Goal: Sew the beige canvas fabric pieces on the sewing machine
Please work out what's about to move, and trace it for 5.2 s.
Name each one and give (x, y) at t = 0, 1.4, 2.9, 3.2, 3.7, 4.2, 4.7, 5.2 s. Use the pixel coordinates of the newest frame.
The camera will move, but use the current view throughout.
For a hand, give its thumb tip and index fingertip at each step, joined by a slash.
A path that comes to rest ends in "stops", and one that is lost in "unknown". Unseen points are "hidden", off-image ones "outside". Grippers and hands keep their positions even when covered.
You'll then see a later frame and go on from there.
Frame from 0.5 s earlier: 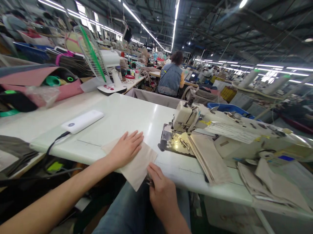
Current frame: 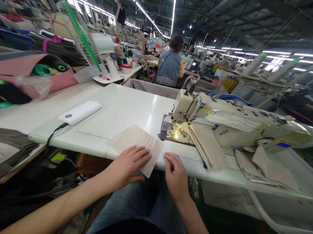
beige canvas fabric piece: (136, 148) (160, 171) (172, 151) (173, 156) (161, 166) stops
small metal thread snips: hidden (193, 159) (202, 159) (201, 160) (177, 166) (181, 162) stops
left hand: (143, 174)/(152, 158) (167, 146)/(160, 151) (152, 137)/(149, 136) (150, 140)/(155, 143) (153, 147)/(158, 150) (159, 151)/(159, 148) (159, 151)/(160, 151) (157, 152)/(160, 156)
right hand: (170, 163)/(163, 157) (184, 150)/(179, 154) (191, 150)/(191, 150) (191, 148)/(196, 142) (171, 154)/(166, 151) (169, 154)/(168, 154) (170, 154)/(168, 154) (171, 156)/(168, 154)

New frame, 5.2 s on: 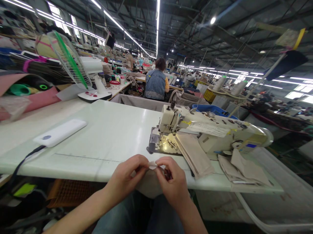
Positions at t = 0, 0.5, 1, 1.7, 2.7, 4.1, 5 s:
beige canvas fabric piece: (150, 180) (149, 180) (149, 180) (147, 182) (150, 180) (152, 172) (152, 176)
small metal thread snips: (167, 173) (169, 173) (171, 170) (171, 176) (171, 176) (186, 171) (185, 170)
left hand: (145, 167)/(148, 171) (144, 172)/(147, 162) (142, 170)/(142, 173) (146, 170)/(145, 177) (148, 171)/(147, 177) (131, 151)/(129, 155) (133, 149)/(132, 157)
right hand: (159, 168)/(156, 167) (157, 170)/(156, 172) (158, 169)/(159, 173) (158, 172)/(159, 178) (155, 171)/(155, 167) (179, 161)/(174, 167) (178, 160)/(176, 165)

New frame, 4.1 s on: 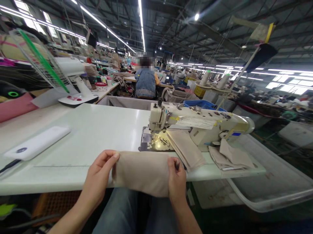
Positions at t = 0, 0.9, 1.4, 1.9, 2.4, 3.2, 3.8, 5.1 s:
beige canvas fabric piece: (143, 172) (144, 176) (132, 187) (130, 169) (130, 155) (133, 147) (133, 152) (133, 152)
small metal thread snips: (177, 166) (177, 165) (157, 168) (157, 164) (157, 161) (154, 159) (155, 164) (155, 164)
left hand: (119, 154)/(118, 158) (122, 152)/(121, 160) (144, 160)/(144, 166) (131, 146)/(127, 151) (147, 148)/(150, 143) (153, 149)/(153, 139) (153, 155)/(154, 143) (153, 155)/(153, 143)
right hand: (170, 157)/(166, 164) (169, 156)/(168, 162) (143, 167)/(143, 158) unknown

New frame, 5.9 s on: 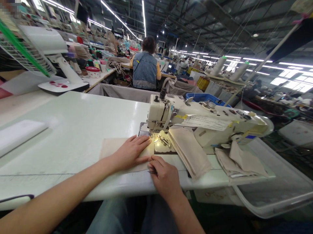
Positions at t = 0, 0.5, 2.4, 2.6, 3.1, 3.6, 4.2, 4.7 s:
beige canvas fabric piece: (126, 154) (126, 155) (128, 145) (129, 143) (131, 140) (131, 137) stops
small metal thread snips: (152, 169) (152, 171) (152, 156) (152, 155) (152, 151) stops
left hand: (151, 158)/(151, 142) (148, 161)/(150, 153) (147, 158)/(150, 156) (147, 157)/(150, 154) (147, 153)/(150, 151) (149, 150)/(150, 148) stops
right hand: (152, 166)/(148, 167) (153, 169)/(148, 165) (155, 157)/(149, 153) (154, 154)/(148, 151) (154, 150)/(149, 147) (154, 147)/(150, 144) (155, 151)/(151, 145) (155, 149)/(152, 146)

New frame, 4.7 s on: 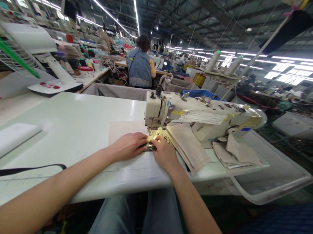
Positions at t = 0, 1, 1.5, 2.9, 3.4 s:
beige canvas fabric piece: (130, 135) (130, 130) (131, 130) (119, 148) (119, 158)
left hand: (148, 148)/(149, 146) (147, 141)/(149, 140) (147, 141)/(149, 139) (134, 158)/(135, 149) (117, 147)/(114, 146)

